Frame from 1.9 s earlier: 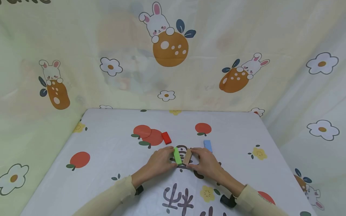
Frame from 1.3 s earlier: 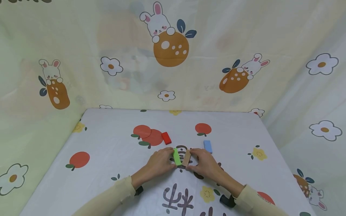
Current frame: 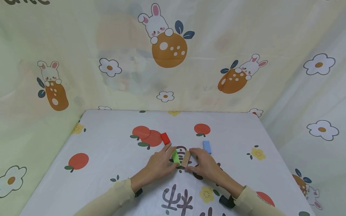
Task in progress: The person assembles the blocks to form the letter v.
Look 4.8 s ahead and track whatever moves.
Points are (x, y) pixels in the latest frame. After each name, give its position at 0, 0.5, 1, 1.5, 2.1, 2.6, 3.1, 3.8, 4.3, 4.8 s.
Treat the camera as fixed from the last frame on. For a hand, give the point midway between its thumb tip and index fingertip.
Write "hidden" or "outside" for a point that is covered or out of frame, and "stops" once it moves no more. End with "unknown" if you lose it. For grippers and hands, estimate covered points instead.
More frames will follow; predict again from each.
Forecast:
left hand: (182, 155) (184, 154) (189, 164) (191, 168) stops
right hand: (192, 158) (197, 152) (206, 144) (212, 143) stops

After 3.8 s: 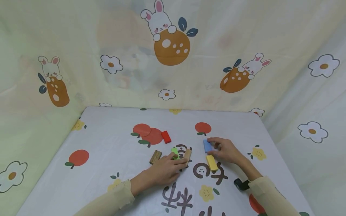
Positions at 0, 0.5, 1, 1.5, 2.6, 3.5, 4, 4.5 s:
blue block: (208, 146) (207, 146) (207, 144) (205, 142) (201, 142) (195, 142) (193, 142) (192, 143)
right hand: (212, 145) (212, 145) (213, 143) (211, 141) (205, 140) (199, 141) stops

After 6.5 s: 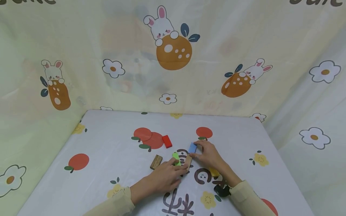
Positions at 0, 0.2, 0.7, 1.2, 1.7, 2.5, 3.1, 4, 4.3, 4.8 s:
right hand: (197, 148) (197, 147) (197, 147) (197, 147) (199, 145) (207, 154) (213, 160) (216, 166) stops

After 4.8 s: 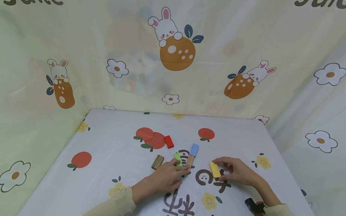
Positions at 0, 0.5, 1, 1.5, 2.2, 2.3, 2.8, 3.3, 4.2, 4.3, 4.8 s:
yellow block: (215, 170) (215, 170) (213, 161) (212, 157) (210, 153) (210, 153) (208, 148) (207, 145) (205, 141) (205, 141) (202, 139)
right hand: (219, 168) (219, 168) (218, 160) (217, 155) (216, 152) (216, 151) (214, 147) (213, 144) (212, 141) (211, 140) (207, 139)

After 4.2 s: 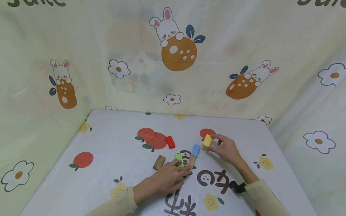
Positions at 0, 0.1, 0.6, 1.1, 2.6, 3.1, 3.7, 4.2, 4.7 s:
yellow block: (207, 142) (206, 141) (204, 140) (202, 139) (200, 140) stops
right hand: (213, 141) (213, 141) (209, 139) (208, 138) (206, 139) stops

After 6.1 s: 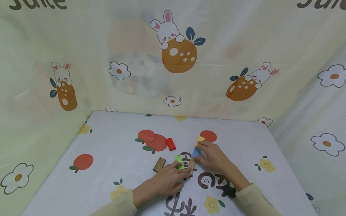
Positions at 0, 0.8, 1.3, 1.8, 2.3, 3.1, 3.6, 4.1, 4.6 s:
left hand: (194, 176) (194, 176) (195, 176) (195, 176) (195, 177) (195, 174) (188, 160) (181, 147) (177, 141)

